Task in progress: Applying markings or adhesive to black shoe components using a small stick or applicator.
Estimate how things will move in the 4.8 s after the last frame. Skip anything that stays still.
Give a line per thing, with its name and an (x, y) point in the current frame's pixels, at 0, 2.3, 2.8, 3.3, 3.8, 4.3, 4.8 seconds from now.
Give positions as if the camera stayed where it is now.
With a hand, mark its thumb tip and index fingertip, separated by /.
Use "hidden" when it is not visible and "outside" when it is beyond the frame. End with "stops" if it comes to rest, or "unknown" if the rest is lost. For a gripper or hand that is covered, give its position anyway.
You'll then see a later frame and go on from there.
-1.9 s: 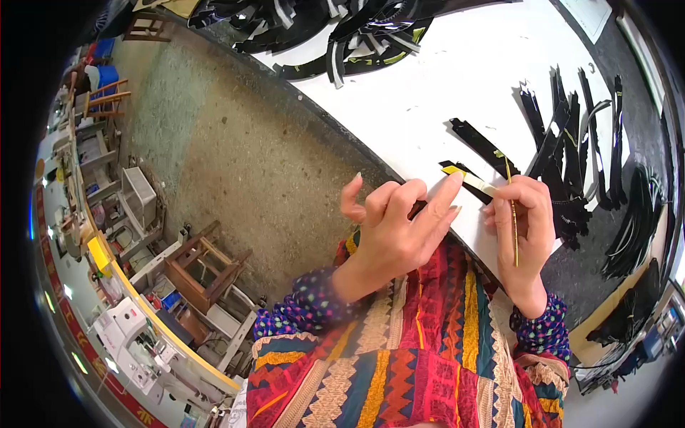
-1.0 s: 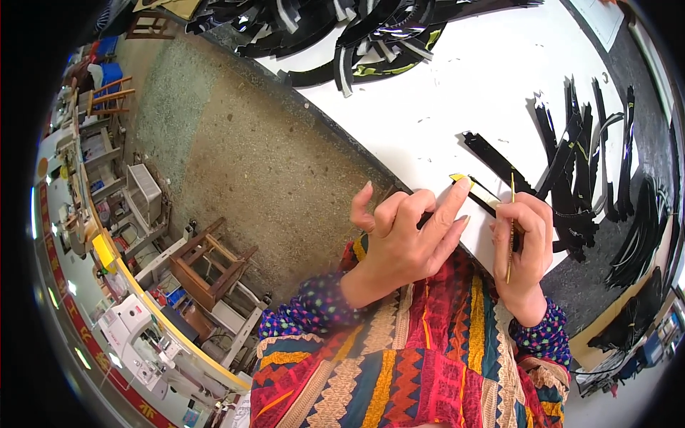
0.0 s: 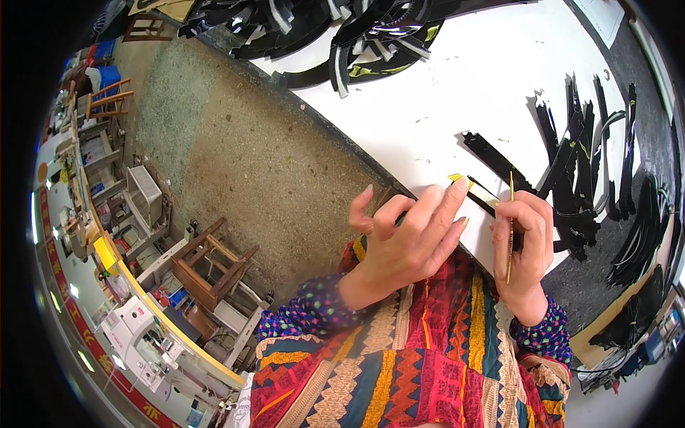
thin gold marking stick: (512, 227) (518, 236) (516, 237) (553, 231) (522, 207) (523, 212) (493, 218)
left hand: (453, 220)/(455, 186) (449, 217)/(466, 195) (450, 218)/(469, 194) (453, 219)/(473, 195) (459, 222)/(470, 204) (460, 221)/(472, 205) (452, 213)/(468, 188)
right hand: (496, 216)/(504, 202) (508, 223)/(511, 211) (509, 224)/(508, 212) (522, 213)/(513, 200) (490, 194)/(487, 191) (487, 195)/(487, 191) (488, 222)/(494, 197)

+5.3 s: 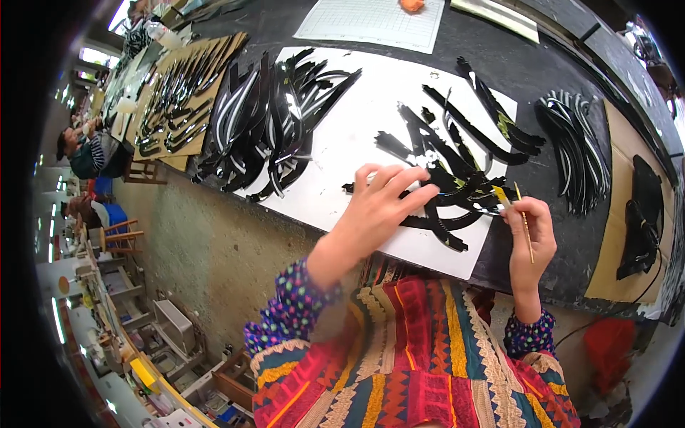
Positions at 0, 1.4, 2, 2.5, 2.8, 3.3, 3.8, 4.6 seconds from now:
thin gold marking stick: (526, 223) hidden (521, 238) (522, 240) (531, 243) (534, 238) hidden hidden
yellow and white template strip: (508, 208) hidden (507, 222) (513, 221) (521, 223) (525, 219) stops
loose bunch of black shoe strips: (447, 177) (444, 188) (458, 172) (464, 176) (500, 123) (502, 111) (504, 100) (506, 91)
left hand: (411, 202)/(424, 184) (400, 222)/(410, 200) (417, 180)/(453, 149) (424, 183)/(446, 168) (459, 123)/(472, 111) (487, 139)/(496, 114) (494, 120)/(509, 101) (562, 141)/(579, 130)

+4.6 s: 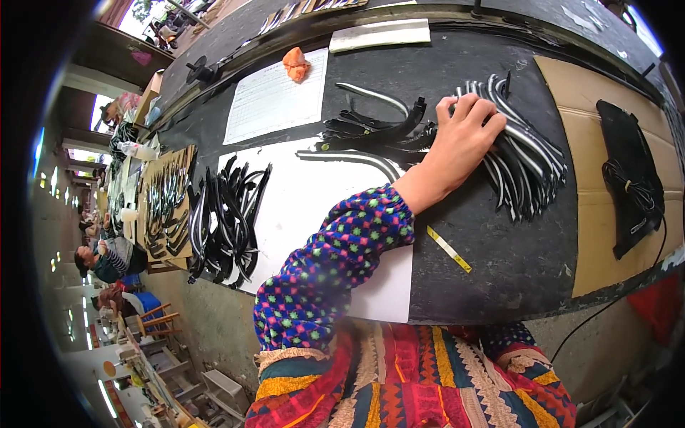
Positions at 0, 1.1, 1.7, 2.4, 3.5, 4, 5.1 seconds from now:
thin gold marking stick: hidden hidden hidden (538, 198) (559, 118) (547, 146) hidden
single curved black strip with grey stripe: (378, 95) (387, 100) (363, 108) stops
left hand: (487, 143)/(500, 123) (384, 98)/(384, 90) (383, 188)/(387, 165) (392, 194)/(390, 163) (514, 196)/(527, 156) (515, 192)/(510, 166) (506, 135)/(503, 138)
right hand: (502, 300)/(501, 297) (506, 303)/(508, 296) (517, 342)/(523, 354) (528, 212)/(517, 218) (534, 137)/(539, 126) (522, 159)/(529, 145) (545, 129)/(549, 118)

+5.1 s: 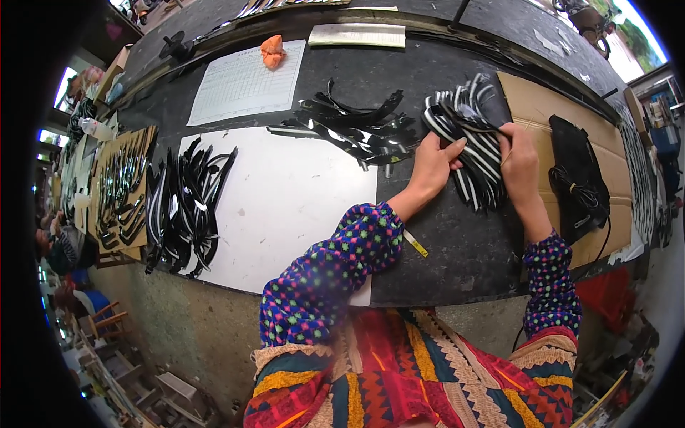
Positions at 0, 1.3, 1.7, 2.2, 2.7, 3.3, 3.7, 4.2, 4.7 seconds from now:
thin gold marking stick: hidden hidden (343, 203) hidden hidden (328, 214) (343, 200) (343, 205) (353, 194)
stacked bunch of black shoe strips: (477, 139) (320, 178) (308, 222) (297, 234) (303, 250) (305, 235) (321, 225) stops
left hand: (462, 138)/(459, 142) (411, 284)/(415, 280) (316, 259)/(335, 247) (292, 225)/(293, 208) (323, 262)/(285, 245) (310, 262)/(303, 240) (325, 252)/(310, 225) (314, 244)/(310, 220) (313, 236)/(306, 207)
right hand: (498, 136)/(503, 127) (369, 219)/(361, 183) (349, 222)/(333, 212) (339, 252)/(322, 239) (312, 211)/(304, 203) (321, 220)/(305, 203) (340, 201)/(329, 187) (339, 208)/(325, 192) (342, 191)/(335, 183)

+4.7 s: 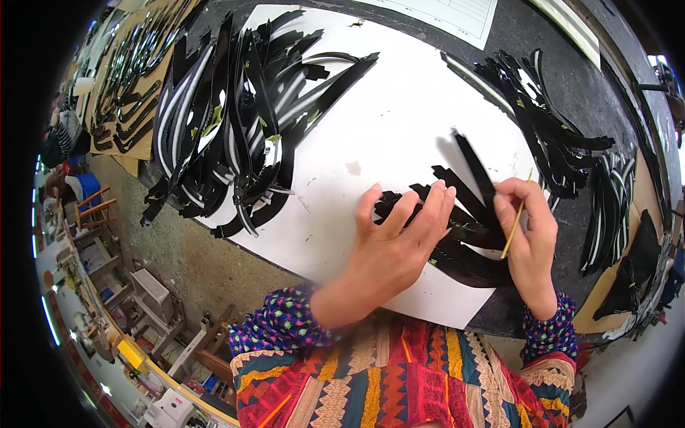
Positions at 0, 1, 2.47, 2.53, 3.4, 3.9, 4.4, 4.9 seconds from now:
thin gold marking stick: (517, 216) (520, 147) (564, 258) (564, 262) (512, 192) (508, 194) stops
yellow and white template strip: hidden hidden (582, 241) (542, 208) (476, 175) (477, 180) stops
stacked bunch of black shoe strips: (462, 230) (463, 214) (468, 229) stops
left hand: (431, 230)/(445, 195) (429, 217)/(442, 165) (433, 199)/(449, 155) (433, 201)/(449, 156) (440, 218)/(449, 168) (444, 217)/(449, 171) (446, 216)/(450, 167) (445, 219)/(448, 164)
right hand: (500, 200)/(501, 189) (494, 122)/(459, 133) (572, 262)/(576, 251) (547, 236)/(551, 222) (489, 205)/(486, 179) (483, 207)/(481, 180) stops

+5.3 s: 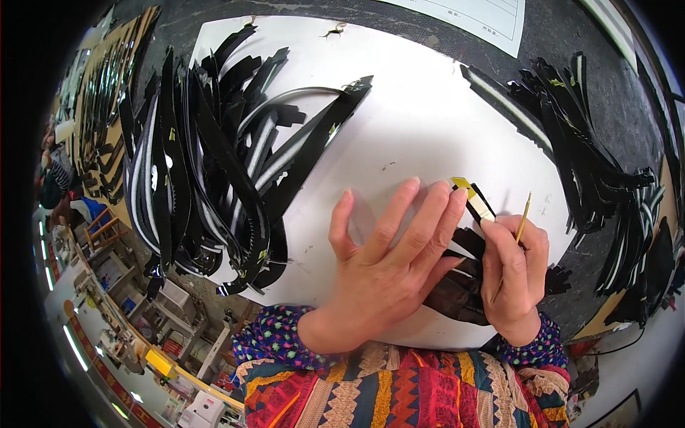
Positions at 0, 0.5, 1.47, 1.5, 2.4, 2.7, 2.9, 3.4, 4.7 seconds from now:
thin gold marking stick: (520, 231) (522, 232) (518, 245) (518, 245) (521, 239) (543, 211) (566, 252) (546, 220) hidden
left hand: (449, 256)/(453, 198) (449, 257)/(454, 201) (454, 261)/(461, 208) (454, 261)/(462, 209) (451, 255)/(472, 209) (453, 248)/(474, 201) (455, 248)/(476, 200) (456, 256)/(476, 207) (455, 261)/(472, 212)
right hand: (489, 239)/(488, 217) (491, 240)/(491, 217) (492, 240)/(493, 219) (492, 240)/(493, 219) (495, 237)/(496, 222) (520, 241)/(522, 210) (539, 220)/(523, 183) (529, 204)/(505, 200) unknown

